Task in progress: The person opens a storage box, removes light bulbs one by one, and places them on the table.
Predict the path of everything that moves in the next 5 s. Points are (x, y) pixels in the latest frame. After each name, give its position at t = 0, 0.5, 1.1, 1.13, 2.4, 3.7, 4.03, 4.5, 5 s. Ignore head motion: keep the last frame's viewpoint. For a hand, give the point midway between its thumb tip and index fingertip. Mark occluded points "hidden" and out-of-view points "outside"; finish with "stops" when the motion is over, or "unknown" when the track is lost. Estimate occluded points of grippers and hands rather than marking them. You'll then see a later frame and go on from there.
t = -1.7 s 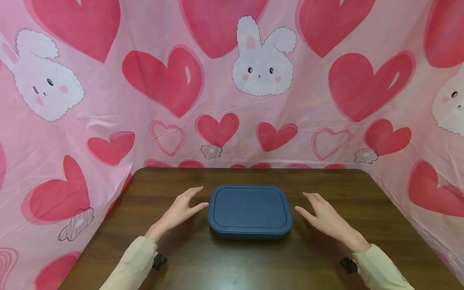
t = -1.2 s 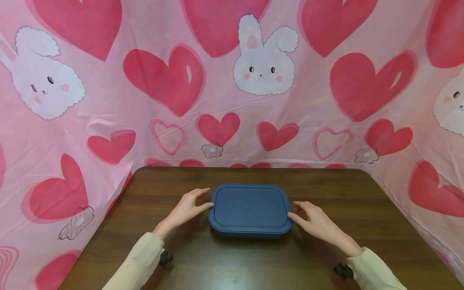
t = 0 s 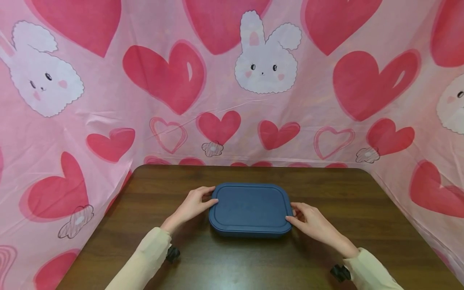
blue storage box lid: (251, 208) (251, 208) (251, 206) (251, 206) (229, 209) (178, 221) (168, 223) (159, 227) (155, 235)
left hand: (216, 195) (217, 196) (216, 195) (216, 195) (193, 196) (142, 206) (132, 209) (122, 213) (120, 220)
right hand: (289, 213) (289, 213) (289, 211) (289, 211) (270, 215) (217, 234) (206, 236) (196, 243) (194, 252)

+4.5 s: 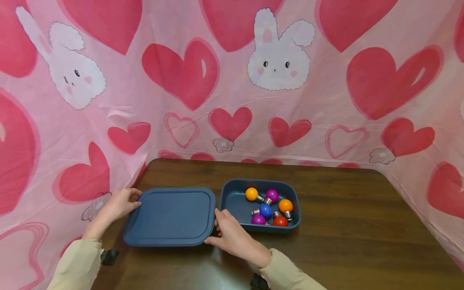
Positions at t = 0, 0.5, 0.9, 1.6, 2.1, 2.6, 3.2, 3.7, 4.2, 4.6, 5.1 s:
blue storage box lid: (171, 216) (168, 223) (169, 230) (171, 232) stops
left hand: (137, 202) (135, 208) (138, 214) (140, 217) (137, 219) (140, 219) (169, 202) (202, 201) (219, 205) (224, 207) (226, 207)
right hand: (206, 233) (203, 241) (204, 246) (208, 250) (207, 250) (208, 250) (213, 243) (235, 224) (259, 214) (266, 212) (266, 214)

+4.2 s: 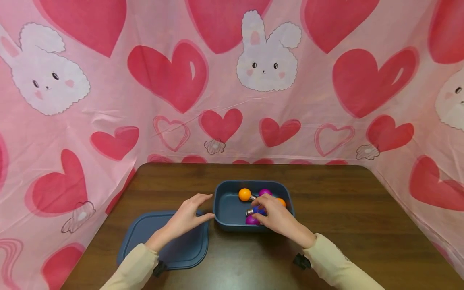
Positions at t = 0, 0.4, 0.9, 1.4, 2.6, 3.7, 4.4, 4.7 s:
blue light bulb: (257, 211) (257, 211) (257, 211) (258, 211) (263, 208) (299, 186) (311, 191) (312, 193)
right hand: (253, 214) (260, 212) (260, 214) (258, 215) (263, 211) (302, 189) (314, 194) (316, 196)

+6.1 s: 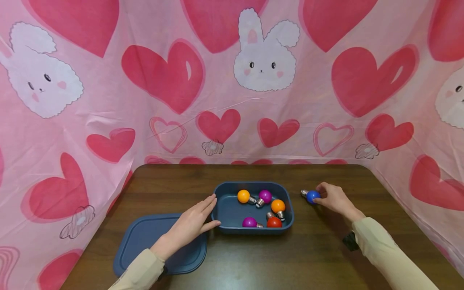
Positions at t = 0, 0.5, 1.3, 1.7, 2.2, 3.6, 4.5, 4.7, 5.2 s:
right hand: (317, 198) (317, 199) (317, 199) (316, 198) (308, 193) (266, 196) (264, 203) stops

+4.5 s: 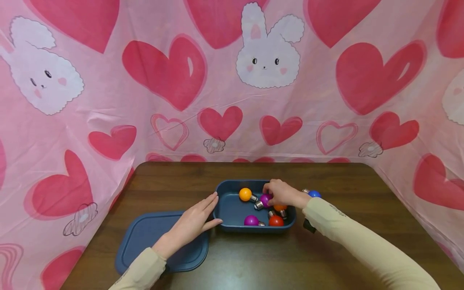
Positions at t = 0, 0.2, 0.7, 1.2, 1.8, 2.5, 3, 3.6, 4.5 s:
purple light bulb: (265, 201) (264, 201) (266, 199) (274, 190) (294, 180) (318, 181) (325, 185) (326, 190) (327, 193)
right hand: (266, 202) (265, 203) (267, 200) (275, 192) (297, 182) (322, 182) (330, 187) (332, 192) (333, 194)

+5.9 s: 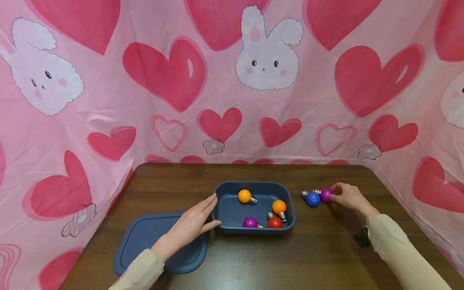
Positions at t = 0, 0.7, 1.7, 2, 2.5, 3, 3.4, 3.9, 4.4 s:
right hand: (333, 196) (334, 195) (335, 192) (335, 192) (331, 185) (312, 178) (285, 182) (260, 193) (247, 196)

